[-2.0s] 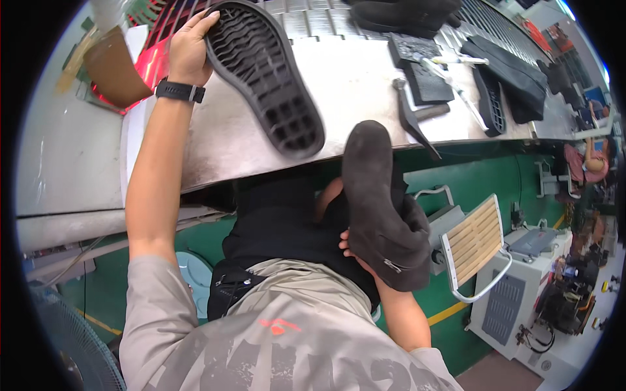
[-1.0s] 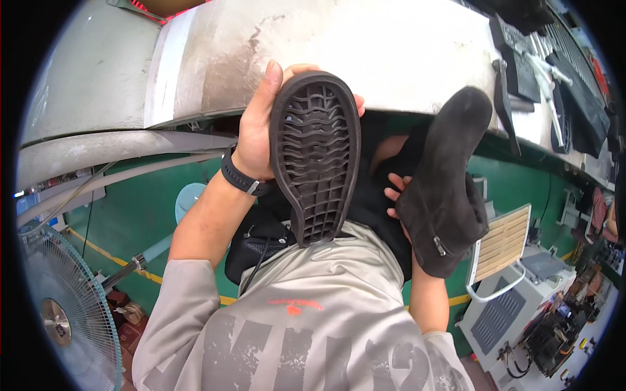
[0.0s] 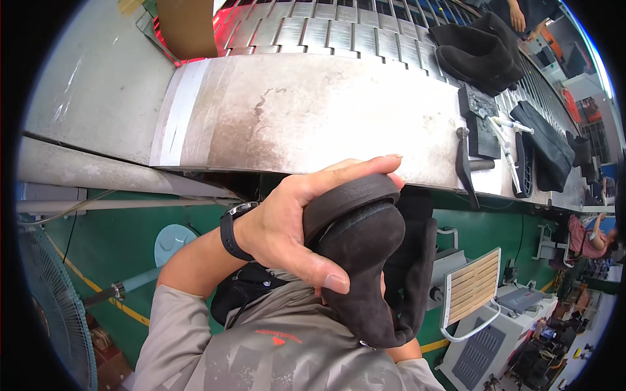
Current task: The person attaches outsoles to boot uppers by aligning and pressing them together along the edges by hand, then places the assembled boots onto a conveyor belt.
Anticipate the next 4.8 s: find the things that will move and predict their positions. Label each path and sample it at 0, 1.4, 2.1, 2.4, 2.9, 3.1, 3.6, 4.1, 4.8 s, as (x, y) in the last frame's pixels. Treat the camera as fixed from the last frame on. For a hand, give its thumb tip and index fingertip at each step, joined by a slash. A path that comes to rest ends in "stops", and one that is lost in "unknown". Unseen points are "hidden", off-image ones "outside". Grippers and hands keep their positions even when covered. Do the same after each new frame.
black rubber outsole: (337, 202) (332, 196) (334, 186) (346, 169) (355, 165) (357, 163) (387, 197) (381, 212) (399, 187)
black suede boot upper: (370, 274) (365, 266) (362, 257) (356, 255) (350, 256) (349, 254) (410, 257) (402, 267) (403, 263)
left hand: (340, 296)/(384, 155) (359, 253)/(377, 153) (368, 226)/(373, 148) (343, 149)/(368, 180) (340, 148)/(357, 199) (347, 151)/(359, 173) (401, 238)/(402, 136) (386, 240)/(396, 175) (384, 236)/(394, 182)
right hand: (371, 244)/(338, 246) (360, 242)/(347, 230) (338, 254)/(330, 247) (358, 244)/(347, 235) (367, 242)/(349, 239) (373, 239)/(351, 239) (378, 250)/(347, 262) (376, 268)/(341, 285) (377, 262)/(345, 268)

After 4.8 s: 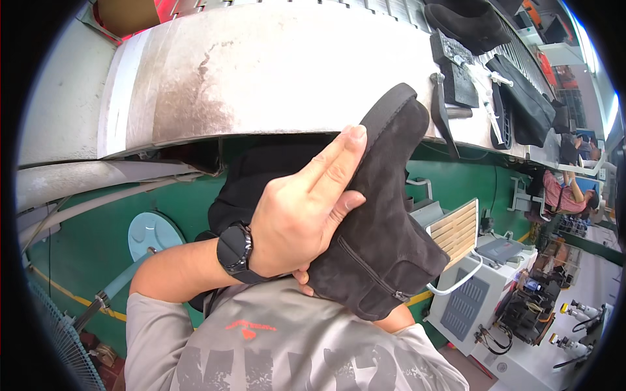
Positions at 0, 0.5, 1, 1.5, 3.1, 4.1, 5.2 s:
black rubber outsole: (370, 137) (475, 61) (448, 32) (457, 20) (378, 10) outside outside
black suede boot upper: (381, 225) (390, 122) (337, 104) (342, 83) (305, 62) (296, 63) (301, 61)
left hand: (356, 196)/(363, 131) (432, 146)/outside (395, 73)/outside (390, 73)/outside (366, 27)/outside (378, 1)/outside (343, 31)/outside
right hand: (351, 225)/(316, 235) (363, 134)/(358, 126) (466, 81)/(481, 70) outside outside (362, 0)/outside outside

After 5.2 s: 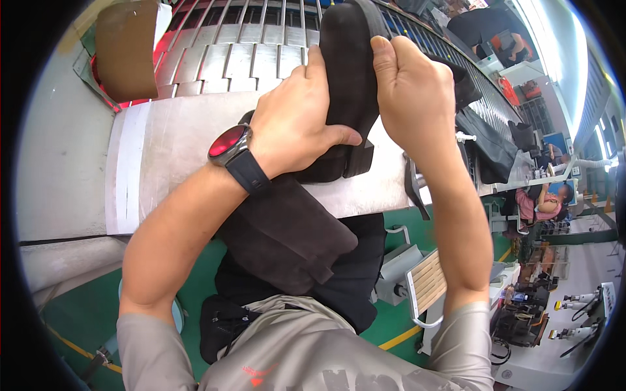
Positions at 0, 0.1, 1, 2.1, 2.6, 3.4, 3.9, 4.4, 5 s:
black rubber outsole: (371, 108) (376, 102) (367, 176) (377, 153) (373, 154) (386, 142) (392, 119) (396, 119) (432, 136)
black suede boot upper: (313, 171) (311, 173) (301, 197) (294, 128) (296, 127) (326, 126) (328, 113) (333, 111) (371, 159)
left hand: (342, 137)/(315, 53) (347, 142)/(320, 52) (278, 240)/(315, 167) unknown
right hand: (375, 42)/(396, 68) (382, 28)/(390, 49) (414, 85)/(395, 112) (461, 96)/(443, 87) (417, 114)/(379, 100) (449, 40)/(409, 28) (435, 50)/(404, 34) (437, 50)/(409, 37) (469, 91)/(430, 68)

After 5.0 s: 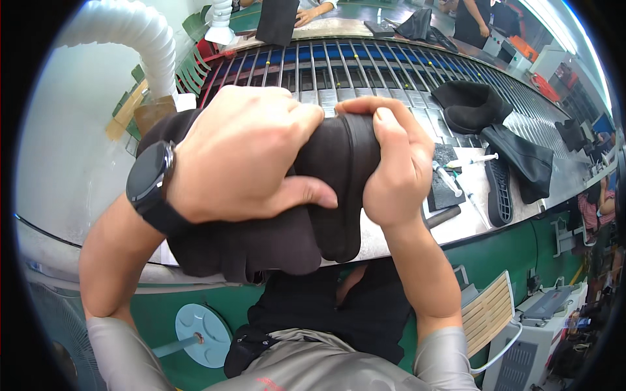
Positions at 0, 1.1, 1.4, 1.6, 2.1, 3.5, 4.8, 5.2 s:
black rubber outsole: (358, 176) (323, 336) (319, 336) (320, 338) (309, 344) (289, 255) (304, 225) (320, 220)
black suede boot upper: (289, 210) (242, 320) (238, 320) (234, 323) (228, 324) (254, 224) (263, 213) (262, 208)
left hand: (313, 199)/(310, 119) (273, 343)/(266, 315) (270, 343)/(263, 316) (267, 341)/(259, 316) (266, 346)/(259, 323) (281, 277)/(259, 237) (285, 272)/(292, 239) (304, 268)/(295, 207)
right hand: (385, 115)/(349, 109) (365, 373)/(333, 343) (364, 376)/(332, 347) (365, 378)/(334, 344) (345, 387)/(319, 357) (305, 266)/(291, 237) (317, 194)/(336, 181) (380, 156)/(352, 175)

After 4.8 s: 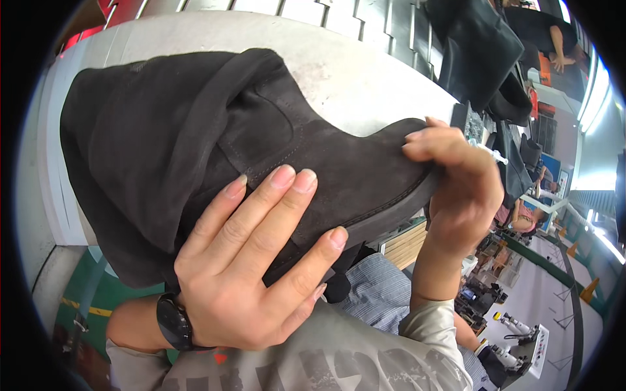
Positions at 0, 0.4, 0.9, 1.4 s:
black rubber outsole: (372, 227) (397, 221) (346, 207) (295, 170)
black suede boot upper: (254, 152) (255, 141) (237, 204) (157, 142)
left hand: (308, 285)/(330, 235) (358, 296)/(356, 179) (357, 225)/(325, 142) (202, 214)/(156, 173)
right hand: (468, 238)/(429, 151) (520, 198)/(435, 138) (427, 78)/(392, 89) (426, 83)/(374, 107)

